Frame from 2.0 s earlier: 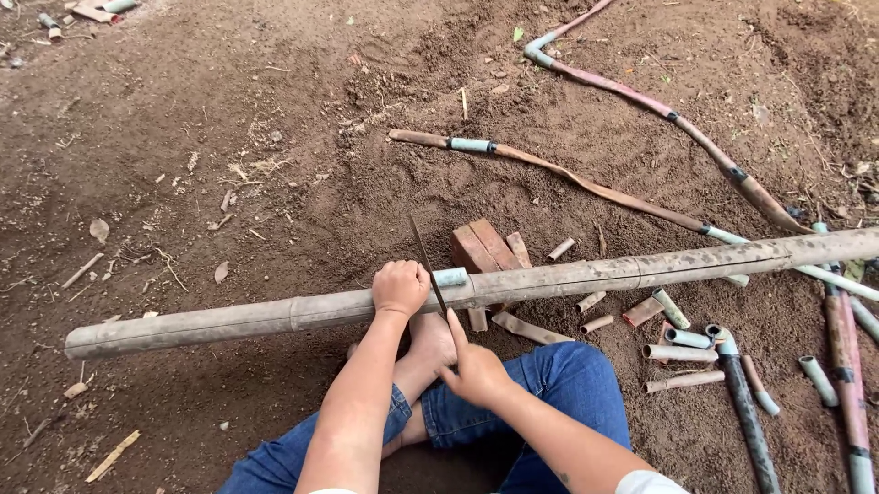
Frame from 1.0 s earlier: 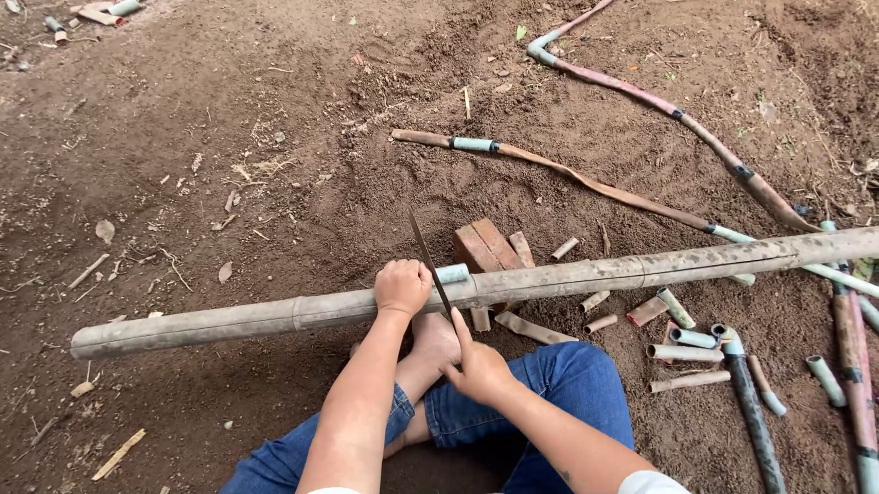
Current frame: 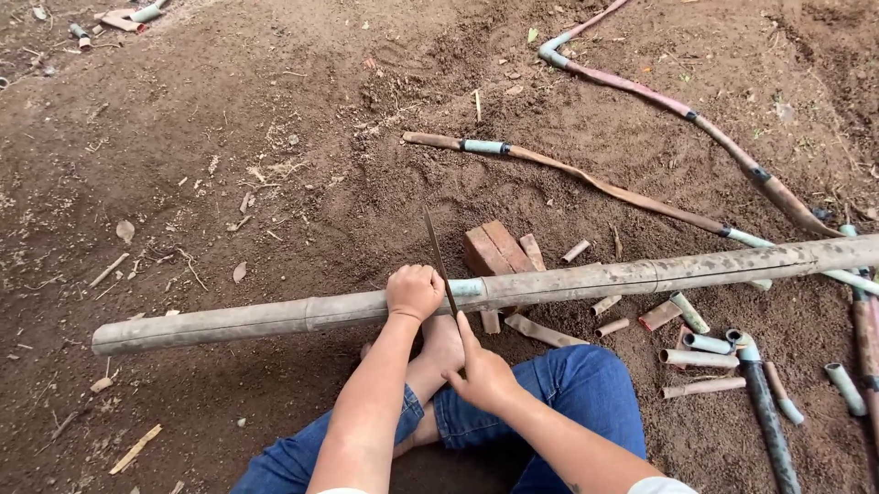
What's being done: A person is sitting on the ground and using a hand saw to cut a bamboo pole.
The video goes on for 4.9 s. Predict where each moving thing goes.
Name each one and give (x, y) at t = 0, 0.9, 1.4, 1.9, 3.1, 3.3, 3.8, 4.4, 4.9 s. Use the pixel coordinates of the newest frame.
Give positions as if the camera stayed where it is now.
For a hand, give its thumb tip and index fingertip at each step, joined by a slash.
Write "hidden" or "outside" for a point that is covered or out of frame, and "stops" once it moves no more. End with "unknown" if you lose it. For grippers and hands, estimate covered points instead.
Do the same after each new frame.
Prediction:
right hand: (450, 375)/(468, 313) (441, 356)/(458, 299) (442, 354)/(458, 299) (444, 354)/(459, 300) (454, 392)/(472, 330) (446, 348)/(460, 297) (446, 352)/(461, 297) (439, 346)/(457, 291) (444, 354)/(462, 294)

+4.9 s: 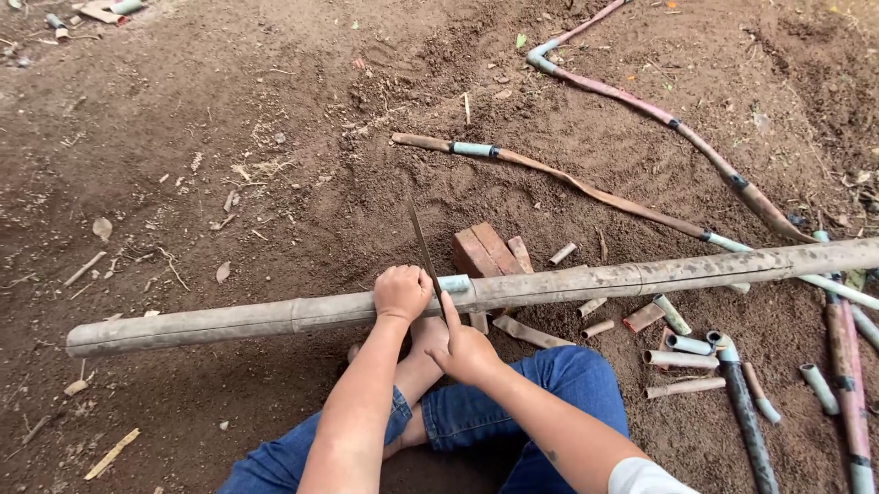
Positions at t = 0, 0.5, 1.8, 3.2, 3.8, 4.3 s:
hand saw: (427, 259) (425, 260) (433, 286) outside outside (377, 238)
left hand: (418, 270)/(416, 279) (419, 272)/(415, 280) (424, 278)/(416, 286) (417, 282)/(411, 291) (417, 278)/(410, 285) (417, 289)/(410, 287)
right hand: (433, 351)/(452, 292) (433, 348)/(452, 290) (439, 384)/(454, 327) (393, 461)/(351, 446) (399, 438)/(382, 423) (459, 337)/(438, 284)

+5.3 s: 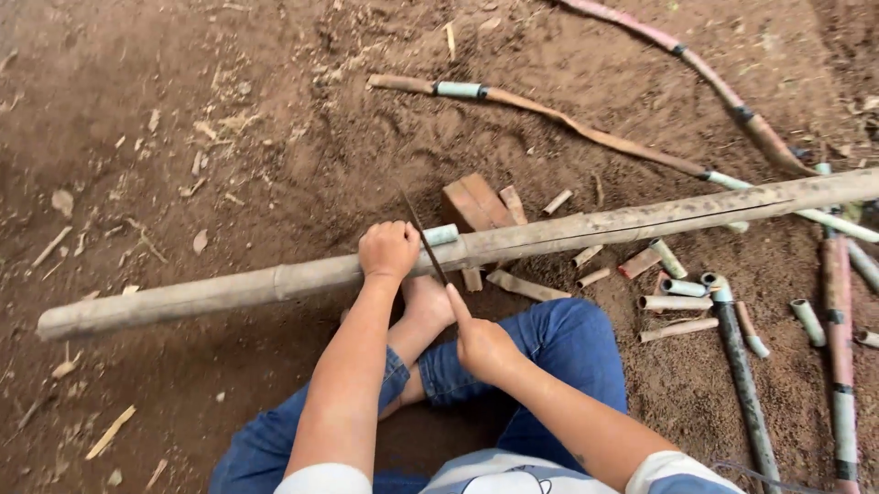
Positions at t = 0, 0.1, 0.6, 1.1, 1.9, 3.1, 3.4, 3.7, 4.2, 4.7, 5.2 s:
hand saw: (429, 250) (421, 239) (417, 234) (416, 236) (413, 238) (422, 251) (411, 225) (413, 237) (416, 250) (414, 242) (416, 241)
right hand: (465, 329)/(453, 289) (459, 312)/(448, 270) (450, 309)/(442, 268) (448, 310)/(440, 271) (435, 322)/(434, 273) (446, 339)/(449, 284) (435, 308)/(434, 261) (437, 325)/(440, 268) (437, 342)/(441, 284) (436, 322)/(436, 269) (443, 325)/(441, 280)

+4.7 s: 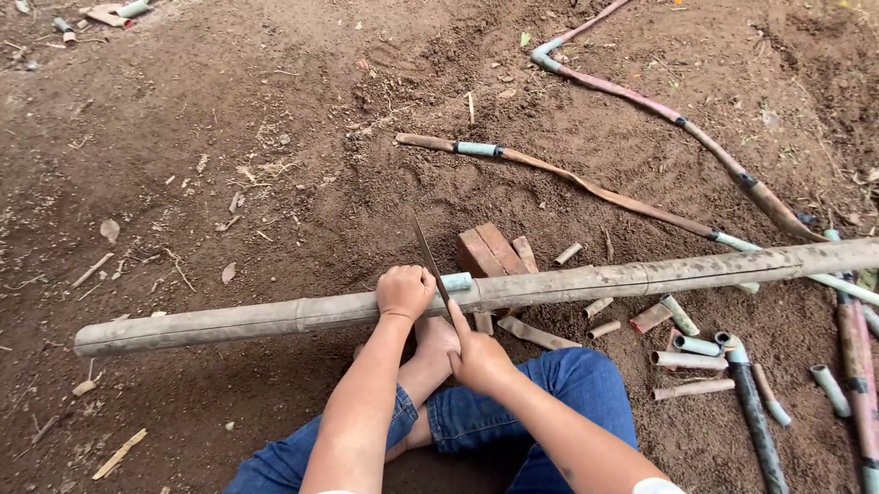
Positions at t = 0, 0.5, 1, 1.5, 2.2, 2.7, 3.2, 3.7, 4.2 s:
hand saw: (435, 274) (438, 273) (439, 281) (437, 282) (430, 264) (429, 259) (428, 267) (420, 270) (405, 274)
short light blue pipe piece: (452, 283) (454, 281) (453, 283) (451, 282) (452, 286) (454, 287) (449, 282) (442, 273) (424, 255)
left hand: (425, 272)/(418, 280) (428, 271)/(421, 279) (427, 273)/(419, 282) (420, 271)/(416, 284) (423, 276)/(416, 283) (426, 276)/(419, 284) (418, 269)/(416, 278) (412, 265)/(412, 270) (399, 252)/(400, 263)
right hand: (454, 352)/(456, 300) (461, 356)/(460, 311) (462, 364)/(462, 318) (459, 372)/(464, 316) (444, 340)/(449, 295) (444, 341)/(450, 290) (448, 351)/(454, 297) (443, 346)/(443, 292) (437, 350)/(435, 296)

